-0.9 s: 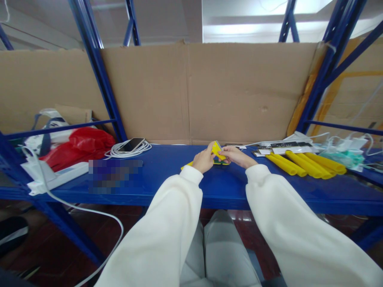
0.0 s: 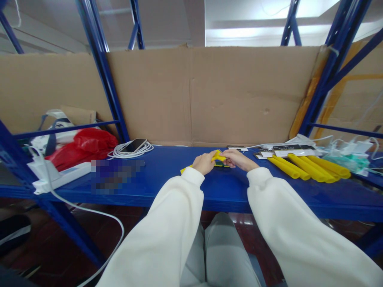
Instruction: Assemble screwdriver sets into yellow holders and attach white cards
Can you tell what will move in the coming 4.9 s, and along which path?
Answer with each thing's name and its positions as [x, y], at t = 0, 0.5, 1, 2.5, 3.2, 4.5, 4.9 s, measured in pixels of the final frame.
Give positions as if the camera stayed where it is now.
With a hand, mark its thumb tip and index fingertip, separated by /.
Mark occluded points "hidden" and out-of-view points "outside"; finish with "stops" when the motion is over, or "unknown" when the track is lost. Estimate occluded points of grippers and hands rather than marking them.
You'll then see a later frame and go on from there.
left hand: [212, 161]/[216, 150] [216, 163]/[223, 156] [216, 163]/[223, 156] [217, 164]/[223, 156] [217, 164]/[223, 156] [215, 154]/[218, 148] [216, 153]/[217, 152]
right hand: [216, 153]/[221, 157] [233, 150]/[231, 154] [245, 158]/[243, 151] [248, 159]/[245, 159] [243, 158]/[240, 159] [230, 150]/[228, 149] [218, 148]/[222, 146]

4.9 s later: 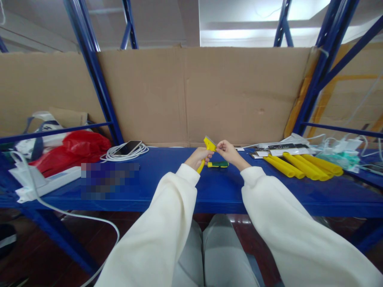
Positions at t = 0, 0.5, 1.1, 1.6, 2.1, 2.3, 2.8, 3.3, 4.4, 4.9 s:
yellow T-shaped scraper holder: [207, 153] [206, 155] [206, 155] [206, 156] [205, 157] [200, 159] [198, 162] [199, 164] hidden [200, 164]
green and yellow screwdriver: [218, 164] [218, 164] [218, 164] [218, 164] [218, 164] [218, 164] [220, 153] [226, 145] stops
left hand: [213, 154]/[214, 152] [212, 155]/[212, 154] [213, 157]/[212, 155] [213, 157]/[213, 155] [213, 156]/[213, 154] [206, 154]/[205, 152] [202, 156]/[203, 153] [208, 158]/[206, 157] unknown
right hand: [215, 149]/[218, 147] [214, 150]/[218, 148] [213, 152]/[216, 150] [213, 152]/[215, 147] [213, 152]/[216, 148] [215, 156]/[218, 155] [218, 152]/[222, 152] [227, 136]/[231, 141] stops

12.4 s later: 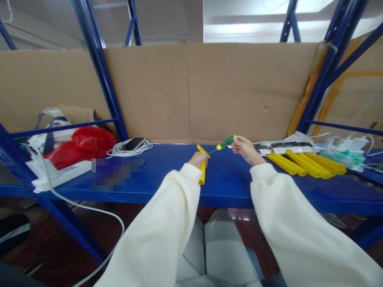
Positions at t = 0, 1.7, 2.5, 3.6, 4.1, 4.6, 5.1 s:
yellow T-shaped scraper holder: [203, 161] hidden [203, 161] [203, 161] [204, 161] [213, 159] [217, 155]
green and yellow screwdriver: [225, 143] [226, 144] [230, 143] [220, 156] stops
right hand: [229, 135]/[233, 139] [230, 133]/[238, 142] [236, 134]/[241, 140] [240, 151]/[238, 143] [241, 152]/[241, 148] [239, 152]/[235, 152] unknown

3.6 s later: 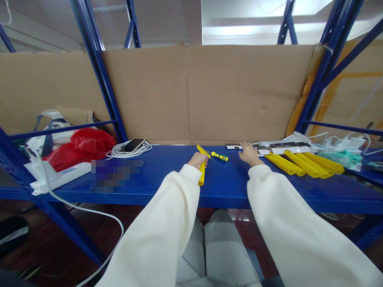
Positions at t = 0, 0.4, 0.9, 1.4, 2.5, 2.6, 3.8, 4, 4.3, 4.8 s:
yellow T-shaped scraper holder: [203, 162] [203, 162] [212, 160] [216, 156] [214, 153] [214, 153] [212, 149] [213, 149] [214, 150] [209, 156]
left hand: [210, 157]/[209, 157] [212, 157]/[209, 157] [218, 156]/[219, 149] [213, 162]/[220, 153] [210, 160]/[215, 153] [210, 160]/[215, 153] [209, 155]/[213, 146] [209, 155]/[213, 146] [209, 159]/[217, 148] [212, 155]/[212, 140]
right hand: [239, 151]/[237, 143] [240, 153]/[240, 149] [238, 153]/[234, 152] unknown

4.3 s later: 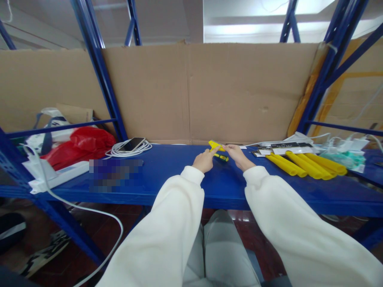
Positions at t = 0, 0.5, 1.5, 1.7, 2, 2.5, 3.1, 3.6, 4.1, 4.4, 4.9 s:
yellow T-shaped scraper holder: [214, 150] [210, 156] [212, 158] [213, 159] [213, 158] [214, 158] [214, 158] [214, 158] [210, 154] [206, 155] [207, 158]
green and yellow screwdriver: [220, 156] [220, 156] [220, 156] [220, 156] [220, 156] [220, 156] [220, 156] [220, 156] [220, 156] [220, 154] [225, 144]
left hand: [210, 159]/[218, 148] [212, 155]/[213, 140] [219, 157]/[212, 142] [221, 157]/[214, 143] [219, 157]/[215, 144] [221, 158]/[221, 145] [222, 158]/[220, 145] [222, 158]/[222, 143] [218, 153]/[212, 141] [213, 152]/[205, 143] [213, 157]/[209, 146]
right hand: [220, 144]/[222, 150] [232, 148]/[233, 149] [248, 156]/[246, 153] [240, 154]/[237, 155] [222, 146]/[226, 148] [220, 145]/[222, 146] [220, 143]/[222, 146] [220, 143]/[225, 142] [219, 152]/[223, 152] [223, 160]/[225, 156] [226, 139]/[229, 141]

